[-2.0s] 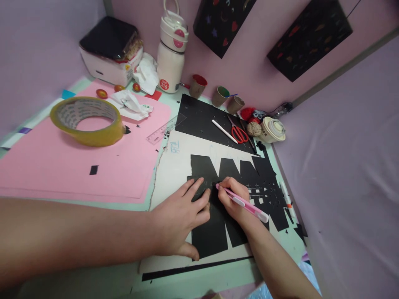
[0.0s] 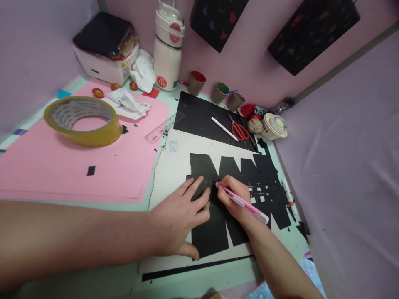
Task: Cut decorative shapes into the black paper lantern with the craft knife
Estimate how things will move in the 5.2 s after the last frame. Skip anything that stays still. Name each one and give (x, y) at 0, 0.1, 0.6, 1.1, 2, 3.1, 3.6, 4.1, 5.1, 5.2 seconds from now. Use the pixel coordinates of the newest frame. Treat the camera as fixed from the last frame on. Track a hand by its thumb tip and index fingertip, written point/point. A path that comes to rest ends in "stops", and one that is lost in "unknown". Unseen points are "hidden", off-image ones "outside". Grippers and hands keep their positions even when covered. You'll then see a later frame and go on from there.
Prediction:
pink craft knife: (243, 203) (243, 203) (242, 200) (241, 200) (243, 202) (245, 201) (249, 183) (244, 189) (244, 186) (245, 186)
right hand: (219, 186)/(220, 191) (219, 187)/(221, 192) (219, 185)/(220, 190) (218, 185)/(219, 189) (220, 187)/(223, 194) (220, 185)/(224, 191) (225, 180)/(225, 180) (221, 186)/(228, 189) stops

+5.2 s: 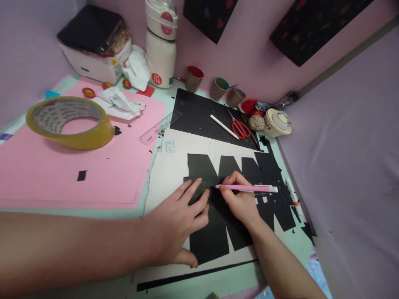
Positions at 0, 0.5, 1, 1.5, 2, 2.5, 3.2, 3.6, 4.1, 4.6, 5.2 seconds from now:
pink craft knife: (246, 188) (245, 188) (246, 189) (245, 189) (245, 189) (245, 190) (250, 182) (249, 181) (254, 181) (249, 180) (250, 178)
black paper lantern cutout: (241, 206) (240, 206) (241, 206) (241, 206) (241, 206) (241, 206) (247, 206) (257, 208) (262, 212) (262, 211) (260, 209)
left hand: (200, 266)/(207, 210) (200, 266)/(207, 210) (201, 264)/(208, 209) (201, 267)/(207, 211) (201, 266)/(208, 211) (201, 266)/(207, 210) (214, 240)/(210, 201) (204, 171)/(188, 152) (224, 202)/(217, 190) (223, 202)/(216, 188) (217, 197)/(215, 188)
right hand: (221, 185)/(228, 191) (220, 185)/(226, 191) (221, 185)/(228, 190) (221, 186)/(229, 191) (220, 186)/(227, 192) (220, 186)/(228, 191) (226, 179)/(232, 185) (227, 180)/(233, 186) (233, 186)/(235, 186) stops

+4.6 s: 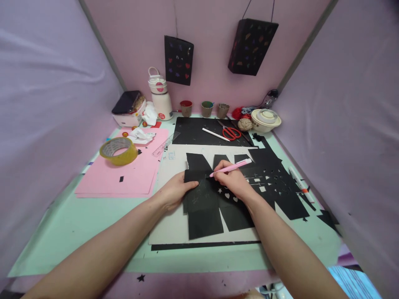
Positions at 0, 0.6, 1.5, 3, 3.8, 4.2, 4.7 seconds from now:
pink craft knife: (230, 168) (231, 166) (230, 168) (234, 167) (235, 171) (231, 179) (229, 179)
left hand: (204, 183)/(203, 177) (201, 182)/(203, 177) (200, 173)/(202, 173) (202, 182)/(205, 181) (198, 182)/(203, 165) (204, 190)/(205, 174) (202, 190)/(202, 174)

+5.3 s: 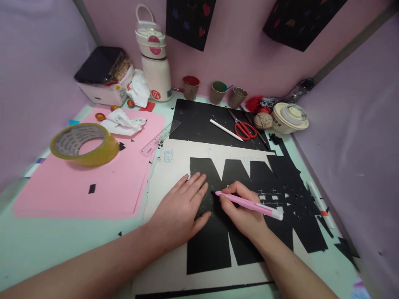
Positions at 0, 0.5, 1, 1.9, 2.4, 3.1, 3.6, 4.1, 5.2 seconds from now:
pink craft knife: (249, 203) (250, 203) (250, 204) (264, 194) (272, 199) (261, 187) (251, 193) (249, 193) (248, 190)
black paper lantern cutout: (252, 210) (253, 210) (252, 210) (263, 216) (268, 215) (260, 215) (259, 221) (254, 223) hidden
left hand: (208, 210)/(209, 186) (208, 210)/(209, 186) (208, 210)/(209, 187) (198, 183)/(188, 158) (206, 206)/(213, 193) (203, 200)/(209, 172) (215, 236)/(209, 194) (216, 236)/(209, 195) unknown
right hand: (222, 194)/(225, 200) (223, 193)/(226, 200) (222, 193)/(226, 199) (236, 187)/(239, 192) (241, 188)/(244, 195) (235, 192)/(232, 191) (226, 199)/(227, 200) (225, 197)/(224, 199) (224, 193)/(223, 196)

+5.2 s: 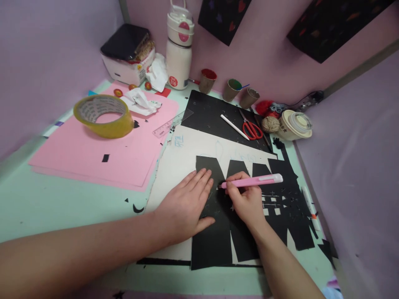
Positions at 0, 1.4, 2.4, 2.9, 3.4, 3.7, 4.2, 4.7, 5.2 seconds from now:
pink craft knife: (251, 181) (253, 176) (246, 199) (247, 195) stops
black paper lantern cutout: hidden (254, 213) (249, 207) stops
right hand: (227, 182)/(227, 184) (226, 174)/(228, 177) (219, 188)/(225, 191) (219, 185)/(225, 190) stops

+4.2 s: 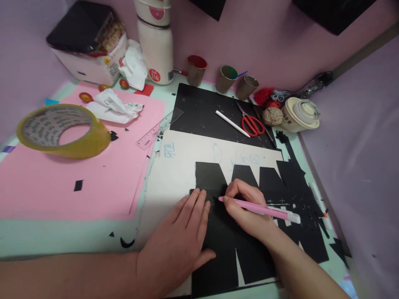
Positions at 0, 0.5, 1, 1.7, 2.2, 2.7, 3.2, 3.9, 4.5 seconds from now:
pink craft knife: (258, 208) (256, 210) (255, 210) (257, 211) (255, 212) (255, 211) (257, 211) (258, 209) (262, 217)
black paper lantern cutout: (257, 223) (257, 222) (256, 222) (257, 222) (257, 222) (256, 222) (257, 222) (257, 223) (258, 234)

